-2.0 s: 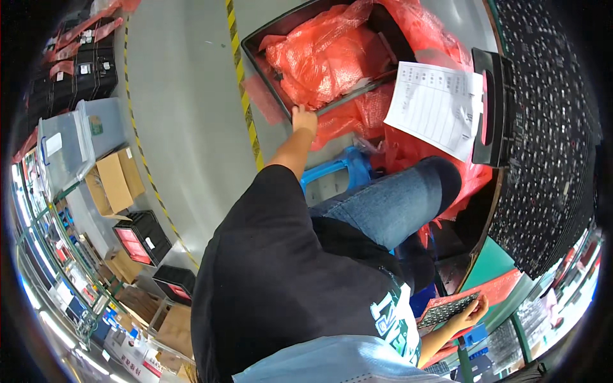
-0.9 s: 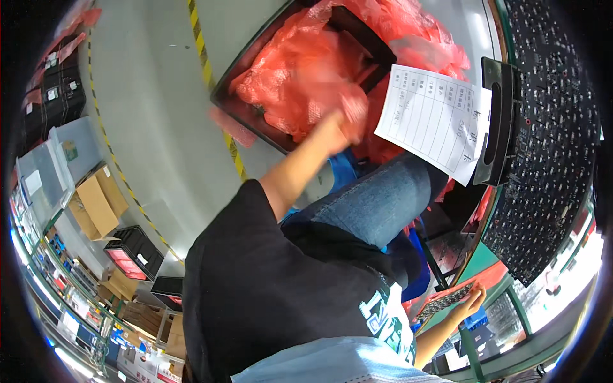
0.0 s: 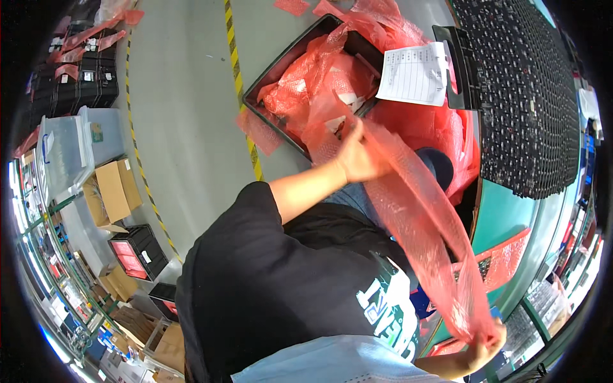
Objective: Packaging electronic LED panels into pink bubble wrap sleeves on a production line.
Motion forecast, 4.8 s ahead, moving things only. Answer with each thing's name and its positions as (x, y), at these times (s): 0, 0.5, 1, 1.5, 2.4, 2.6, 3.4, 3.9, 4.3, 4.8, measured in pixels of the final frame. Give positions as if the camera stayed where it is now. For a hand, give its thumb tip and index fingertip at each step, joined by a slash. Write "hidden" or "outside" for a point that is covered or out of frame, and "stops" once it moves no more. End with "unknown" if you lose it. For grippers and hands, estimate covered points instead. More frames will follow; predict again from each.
long pink bubble wrap strip: (414, 206) (421, 131) (414, 264) (471, 265) (447, 287) (440, 281) stops
left hand: (357, 121)/(386, 135) (225, 41)/(236, 27) (394, 295)/(429, 286) (474, 279)/(485, 264) (416, 280)/(408, 283) (412, 277)/(402, 281) (406, 282)/(400, 283) (400, 286)/(399, 286) (400, 283)/(399, 284) (410, 269)/(416, 258)
right hand: (485, 318)/(491, 311) (449, 263)/(459, 252) (418, 301)/(436, 266) (427, 305)/(448, 296) (491, 277)/(488, 272) (492, 271)/(490, 268) (488, 260)/(486, 260) (488, 259)/(483, 263) stops

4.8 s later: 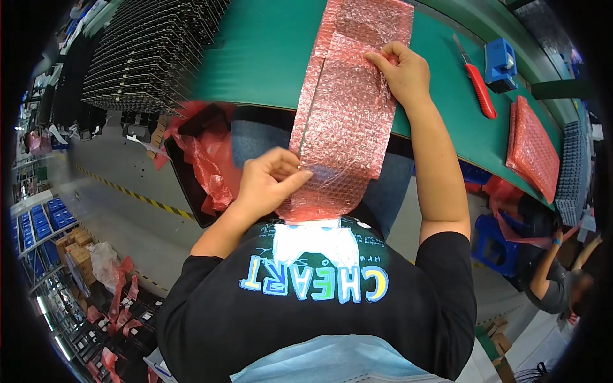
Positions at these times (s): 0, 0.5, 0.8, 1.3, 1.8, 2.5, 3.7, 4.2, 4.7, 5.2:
long pink bubble wrap strip: (342, 144) (341, 140) (341, 140) (334, 149) (220, 178) (245, 148) (262, 164) hidden hidden hidden
left hand: (309, 182)/(306, 168) (309, 170)/(303, 148) (309, 168)/(303, 146) (311, 208)/(302, 196) (228, 190)/(218, 185) (248, 154)/(241, 153) (228, 146)/(227, 145) (257, 165)/(260, 166) (197, 135)/(193, 134) (202, 100)/(205, 99)
right hand: (366, 54)/(383, 62) (367, 56)/(383, 63) (366, 55)/(384, 62) (396, 52)/(402, 53) (422, 45)/(422, 53) (443, 38)/(445, 47) (445, 28)/(450, 54) (434, 31)/(438, 53) (439, 37)/(445, 53) (436, 40)/(440, 61)

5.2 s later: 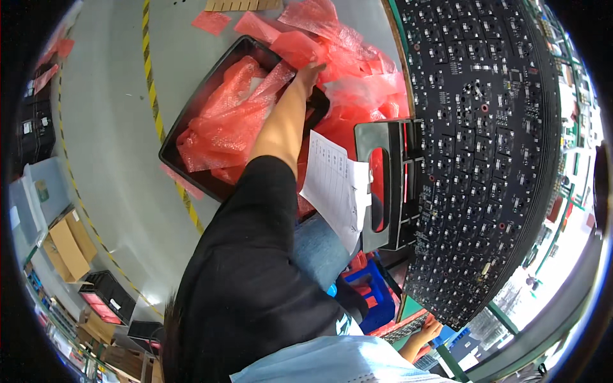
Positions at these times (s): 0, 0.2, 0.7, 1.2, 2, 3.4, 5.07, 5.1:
long pink bubble wrap sleeve: (299, 50) (304, 61) (256, 135) (279, 86) (263, 127) (310, 309) (256, 281) (255, 280)
left hand: (328, 77)/(327, 75) (292, 113)/(295, 109) (224, 192)/(214, 176) (289, 112)/(283, 89) (260, 136)/(261, 127) (176, 92)/(198, 82) (271, 232)/(288, 219) (272, 227)/(288, 216)
right hand: (445, 320)/(434, 322) (445, 321)/(433, 324) (445, 315)/(434, 313) (431, 345)/(426, 338) (434, 370)/(422, 360) (368, 378)/(374, 381) (296, 308)/(301, 304) (296, 309)/(301, 304)

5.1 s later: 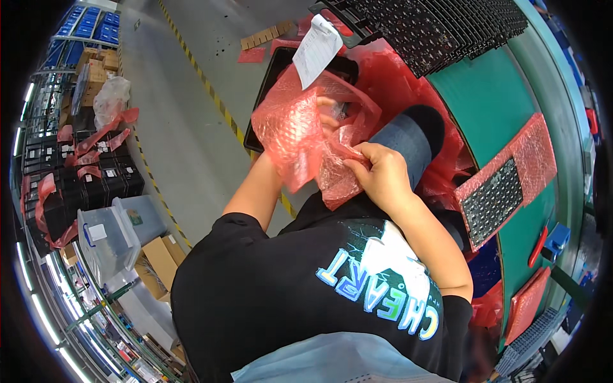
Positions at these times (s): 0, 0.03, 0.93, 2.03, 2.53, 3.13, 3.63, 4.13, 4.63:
long pink bubble wrap sleeve: (306, 134) (307, 136) (321, 156) (377, 175) (435, 191) (485, 209) (484, 210) (464, 192) (461, 193)
left hand: (314, 106)/(329, 104) (316, 107)/(330, 105) (320, 146)/(331, 146) (408, 160)/(418, 142) (465, 161)/(457, 161) (476, 207)/(468, 199) (485, 203)/(491, 193) (474, 186)/(491, 148) (473, 188)/(490, 151)
right hand: (352, 163)/(356, 157) (353, 163)/(356, 157) (365, 181)/(371, 181) (403, 168)/(410, 148) (474, 189)/(480, 176) (531, 230)/(532, 224) (535, 195)/(533, 189) (520, 167)/(519, 162) (516, 163)/(520, 164)

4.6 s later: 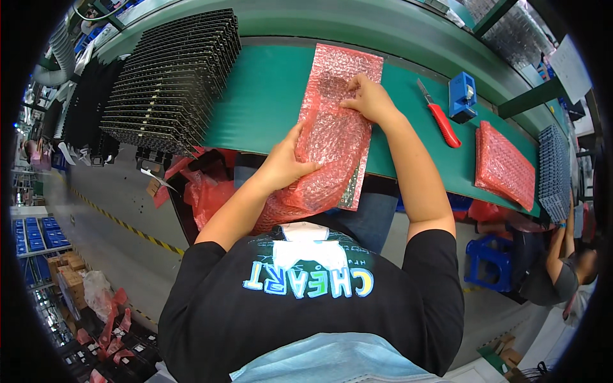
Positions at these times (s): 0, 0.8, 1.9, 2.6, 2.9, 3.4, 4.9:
black LED panel in pink bubble sleeve: (340, 120) (340, 120) (340, 120) (340, 120) (340, 120) (340, 120) (328, 146)
long pink bubble wrap sleeve: (318, 177) (315, 175) (316, 180) (308, 190) (304, 193) (313, 200) (315, 203)
left hand: (315, 167)/(306, 126) (307, 125)/(289, 112) (321, 105)/(312, 84) (349, 123)/(357, 102) (351, 123)/(358, 102) (336, 133)/(332, 124) (278, 219)/(285, 218)
right hand: (347, 101)/(352, 96) (360, 106)/(370, 98) (356, 132)/(356, 137) (345, 191)/(340, 189) (325, 216)/(322, 219) (335, 222)/(338, 231) (339, 231)/(337, 225)

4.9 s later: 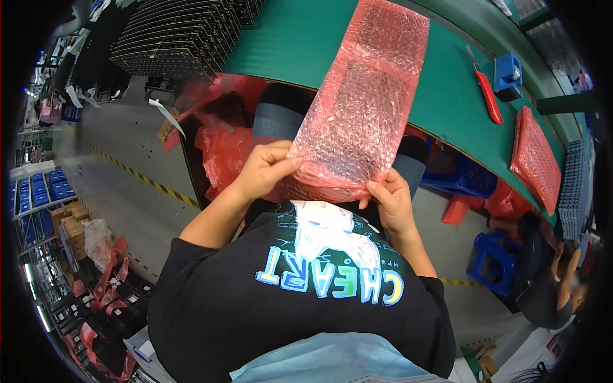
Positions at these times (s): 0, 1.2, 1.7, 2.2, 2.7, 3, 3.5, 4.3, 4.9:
black LED panel in pink bubble sleeve: (369, 88) (374, 76) (385, 63) (382, 57) (376, 51) (396, 64) (352, 44) (357, 70) (359, 78)
long pink bubble wrap sleeve: (345, 148) (357, 129) (353, 122) (352, 120) (349, 106) (341, 108) (335, 93) (328, 134) (320, 160)
left hand: (299, 161)/(307, 161) (328, 152)/(328, 149) (319, 137)/(318, 133) (318, 131)/(318, 127) (309, 122)/(308, 118) (283, 129)/(288, 113) (282, 112)/(293, 85) (348, 160)/(356, 148) (336, 140)/(347, 140)
right hand: (368, 185)/(366, 178) outside outside outside outside (534, 50)/(535, 23) (454, 19)/(426, 11) (379, 129)/(363, 129) (367, 124)/(358, 111)

